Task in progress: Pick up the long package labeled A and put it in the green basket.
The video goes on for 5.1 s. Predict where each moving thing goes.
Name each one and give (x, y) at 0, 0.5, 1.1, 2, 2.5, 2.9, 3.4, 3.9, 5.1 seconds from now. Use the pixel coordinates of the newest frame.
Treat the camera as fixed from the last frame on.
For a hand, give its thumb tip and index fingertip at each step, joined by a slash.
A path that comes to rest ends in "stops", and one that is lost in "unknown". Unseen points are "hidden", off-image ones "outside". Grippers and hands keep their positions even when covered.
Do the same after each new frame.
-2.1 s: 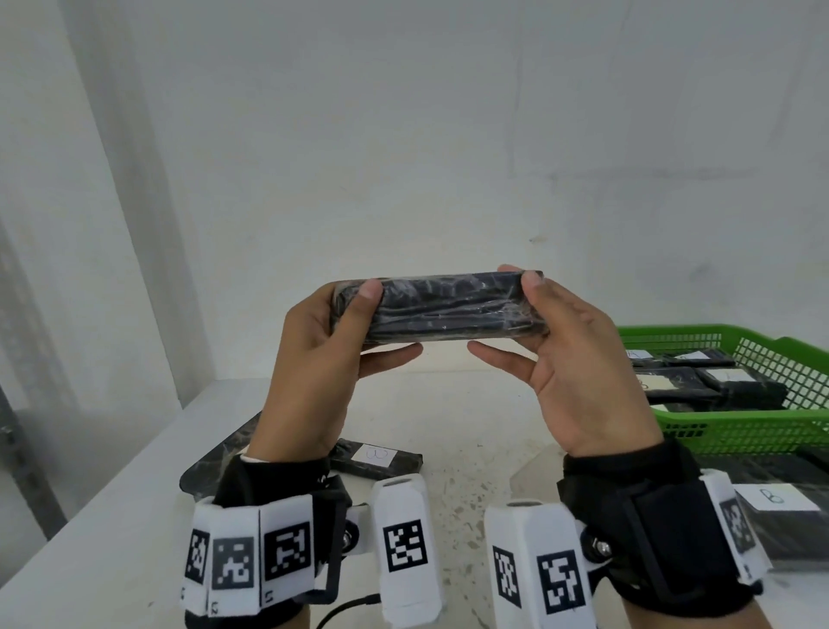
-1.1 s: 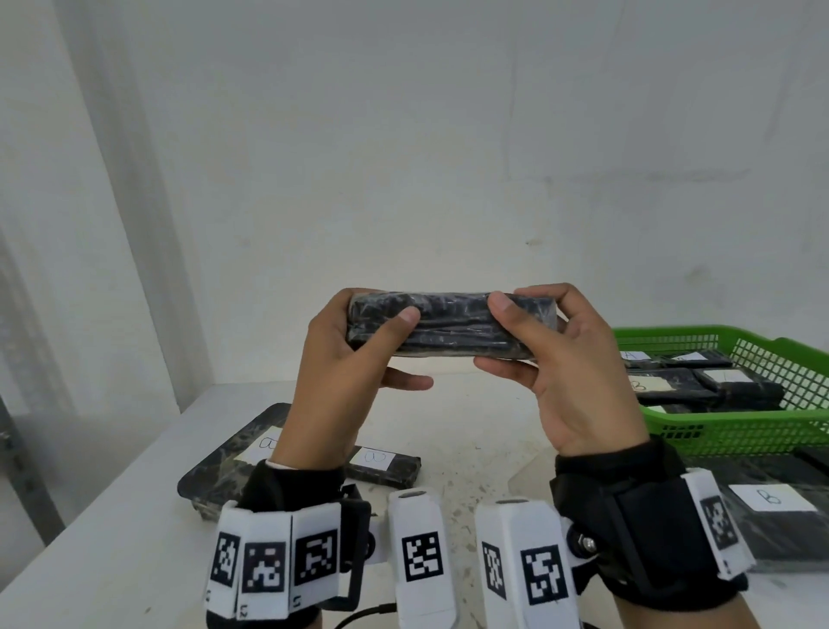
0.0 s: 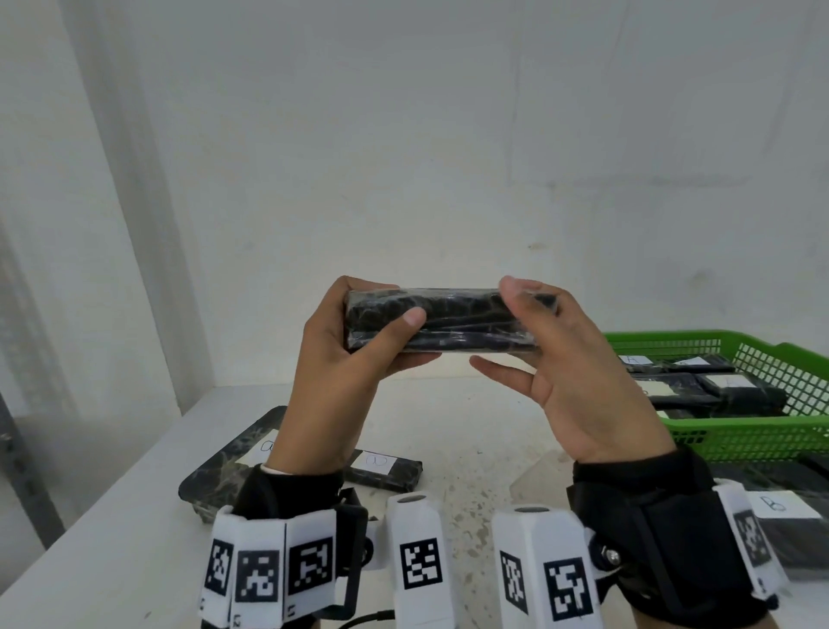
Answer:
long black wrapped package labeled A: (449, 319) (430, 313) (433, 317) (463, 320) (469, 318) (463, 314) (434, 308) (455, 312) (444, 326)
left hand: (425, 317)/(397, 313) (389, 290)/(378, 307) (396, 296)/(367, 318) (426, 314)/(387, 322) (405, 301)/(390, 316) (386, 289)/(390, 317) (369, 302)/(368, 311) (426, 300)/(449, 300) (430, 327)/(437, 319)
right hand: (512, 288)/(499, 286) (519, 276)/(498, 304) (529, 281)/(499, 307) (496, 304)/(530, 322) (495, 307)/(532, 315) (499, 293)/(519, 302) (519, 288)/(480, 287) (494, 294)/(454, 282) (473, 310)/(451, 309)

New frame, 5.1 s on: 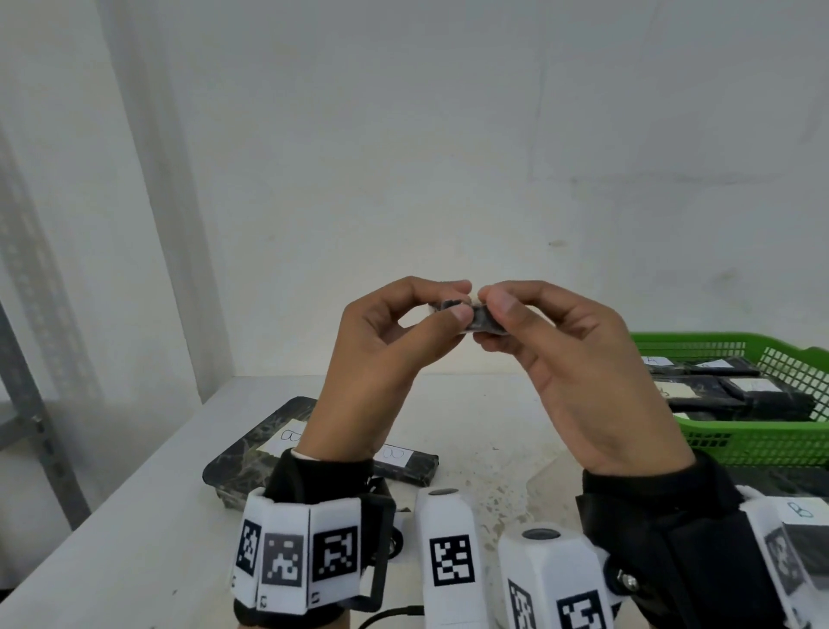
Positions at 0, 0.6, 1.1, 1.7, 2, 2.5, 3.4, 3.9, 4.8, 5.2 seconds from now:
long black wrapped package labeled A: (474, 318) (453, 298) (458, 316) (468, 310) (478, 316) (500, 323) (489, 333) (428, 297) (739, 346) (798, 377)
left hand: (460, 318)/(466, 311) (442, 351)/(424, 266) (432, 267)/(464, 269) (440, 299)/(470, 301) (459, 305)/(479, 315) (479, 308)/(495, 323) (475, 312)/(483, 316) (335, 264)/(380, 260) (658, 376)/(633, 398) (643, 402)/(630, 368)
right hand: (506, 302)/(481, 301) (485, 322)/(502, 265) (472, 355)/(466, 328) (508, 283)/(471, 292) (499, 296)/(467, 308) (519, 292)/(479, 316) (515, 297)/(475, 305) (511, 333)/(514, 314) (816, 341)/outside outside

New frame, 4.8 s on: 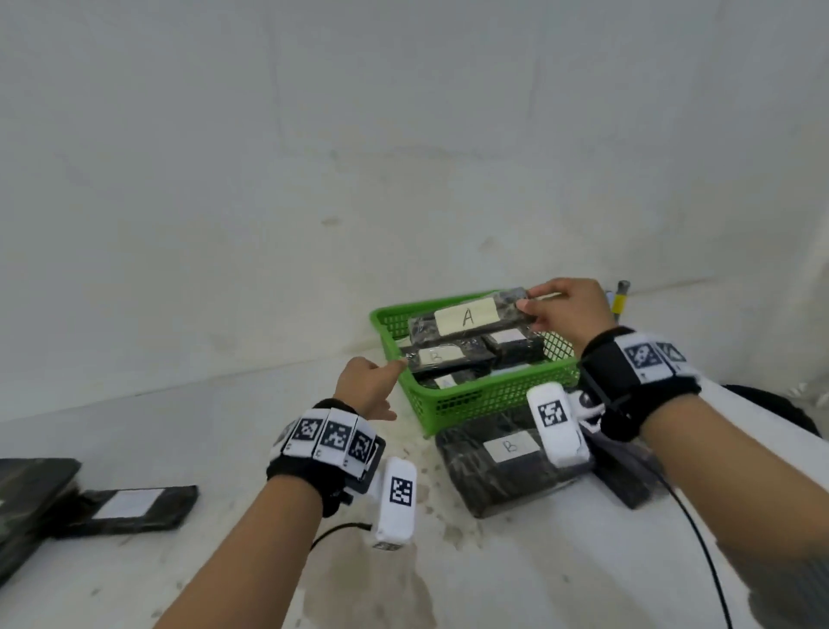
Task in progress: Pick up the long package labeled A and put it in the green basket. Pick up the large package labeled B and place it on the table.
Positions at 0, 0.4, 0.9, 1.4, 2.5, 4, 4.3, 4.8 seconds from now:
long black wrapped package labeled A: (469, 316) (524, 326) (516, 346) (511, 359) hidden hidden hidden (391, 433)
large black wrapped package labeled B: (23, 506) (23, 506) (23, 506) (23, 506) (23, 506) (156, 484) (203, 439) (235, 444)
left hand: (408, 355)/(393, 378) (409, 377)/(401, 344) (410, 376)/(410, 343) (407, 376)/(409, 341) (365, 428)/(369, 427) outside (16, 526)/(14, 524) (7, 546)/(53, 529)
right hand: (518, 305)/(527, 300) (558, 312)/(564, 308) (545, 332)/(552, 329) (552, 349)/(554, 342) (460, 331)/(449, 336) (73, 557)/(71, 553) (178, 476)/(187, 480) (178, 493)/(199, 447)

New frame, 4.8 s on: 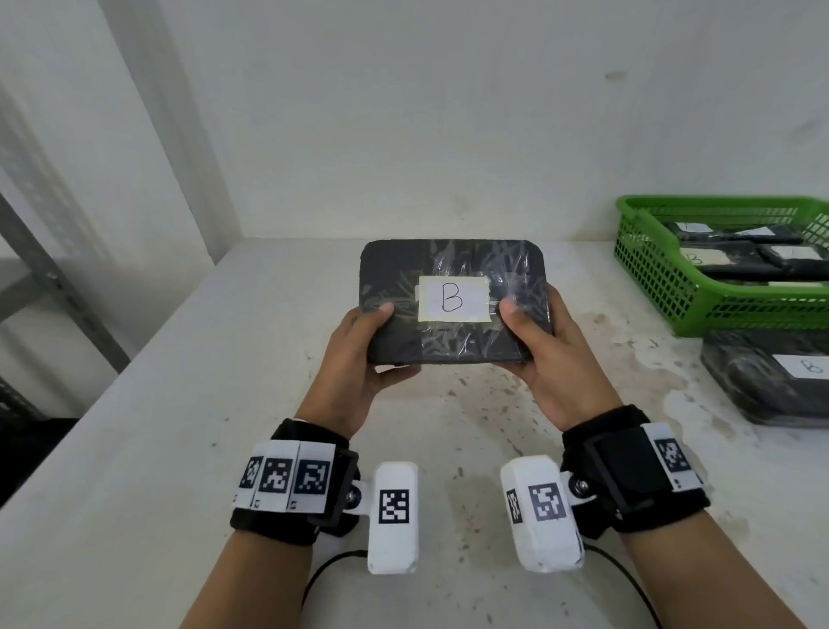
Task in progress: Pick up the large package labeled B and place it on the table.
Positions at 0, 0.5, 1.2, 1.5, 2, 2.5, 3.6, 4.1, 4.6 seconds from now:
large black wrapped package labeled B: (452, 301) (440, 308) (451, 329) (455, 340) (455, 344) (462, 339) (453, 297) (452, 298) (456, 310)
left hand: (389, 306)/(403, 307) (373, 282)/(395, 287) (387, 277)/(400, 288) (386, 286)/(403, 297) (416, 310)/(403, 307) (434, 336)/(407, 313) (407, 313)/(406, 289) (394, 307)/(399, 286) (394, 298)/(400, 285)
right hand: (502, 304)/(507, 275) (518, 288)/(506, 268) (524, 278)/(528, 297) (533, 277)/(547, 309) (525, 285)/(545, 311) (497, 300)/(522, 305) (508, 326)/(514, 265) (524, 300)/(519, 256) (527, 287)/(518, 264)

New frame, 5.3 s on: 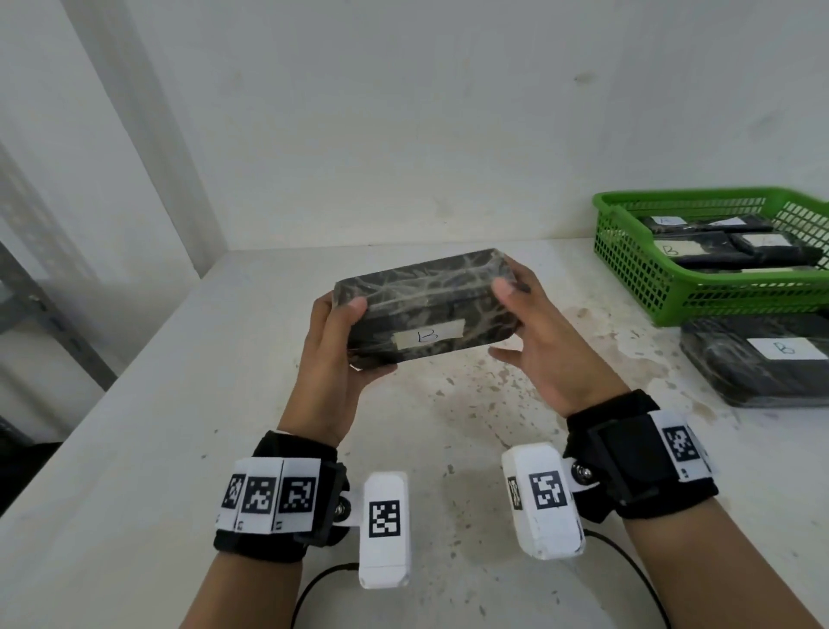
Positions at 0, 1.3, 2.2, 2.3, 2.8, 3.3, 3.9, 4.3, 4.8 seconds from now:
large black wrapped package labeled B: (426, 309) (437, 328) (438, 325) (437, 325) (428, 308) (431, 313) (425, 330) (427, 342) (438, 341)
left hand: (367, 298)/(371, 291) (401, 332)/(380, 303) (391, 330)/(372, 291) (391, 332)/(372, 292) (343, 285)/(348, 286) (373, 294)/(371, 299) (357, 293)/(363, 313) (356, 287)/(367, 316) (408, 323)/(380, 315)
right hand: (493, 277)/(482, 254) (473, 303)/(478, 295) (474, 334)/(484, 281) (476, 311)/(477, 278) (485, 312)/(506, 240) (480, 345)/(491, 267) (489, 283)/(475, 288) (490, 268)/(471, 295) (465, 295)/(480, 296)

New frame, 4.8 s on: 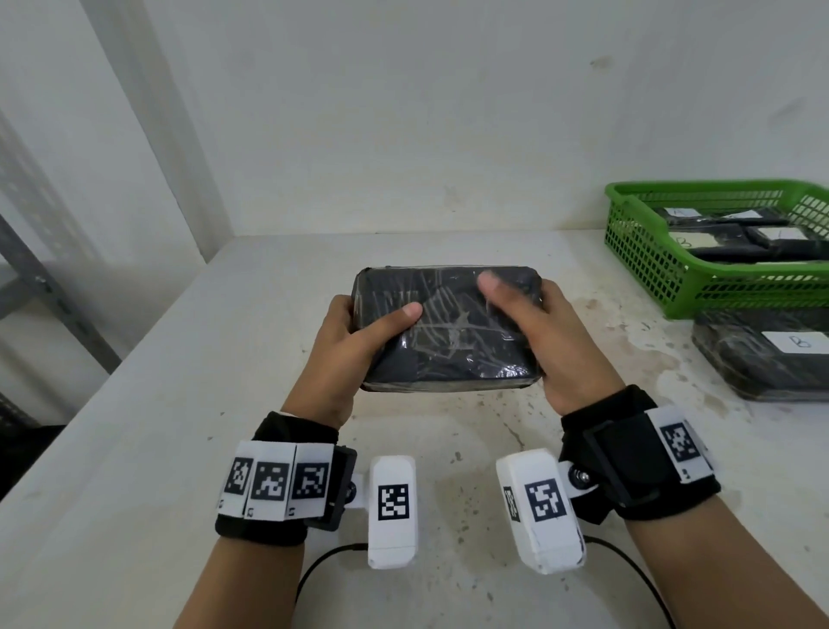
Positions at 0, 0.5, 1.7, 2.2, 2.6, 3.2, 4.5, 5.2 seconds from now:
large black wrapped package labeled B: (448, 327) (448, 323) (434, 294) (434, 308) (441, 310) (446, 307) (429, 283) (467, 293)
left hand: (419, 307)/(390, 300) (421, 319)/(387, 298) (381, 270)/(376, 272) (386, 281)/(376, 279) (400, 285)/(383, 284) (418, 299)/(388, 286) (364, 278)/(383, 268) (405, 289)/(378, 247)
right hand: (478, 279)/(491, 282) (468, 320)/(494, 282) (480, 322)/(496, 247) (500, 269)/(488, 279) (503, 256)/(495, 275) (473, 282)/(502, 267) (545, 249)/(503, 256) (493, 281)/(491, 269)

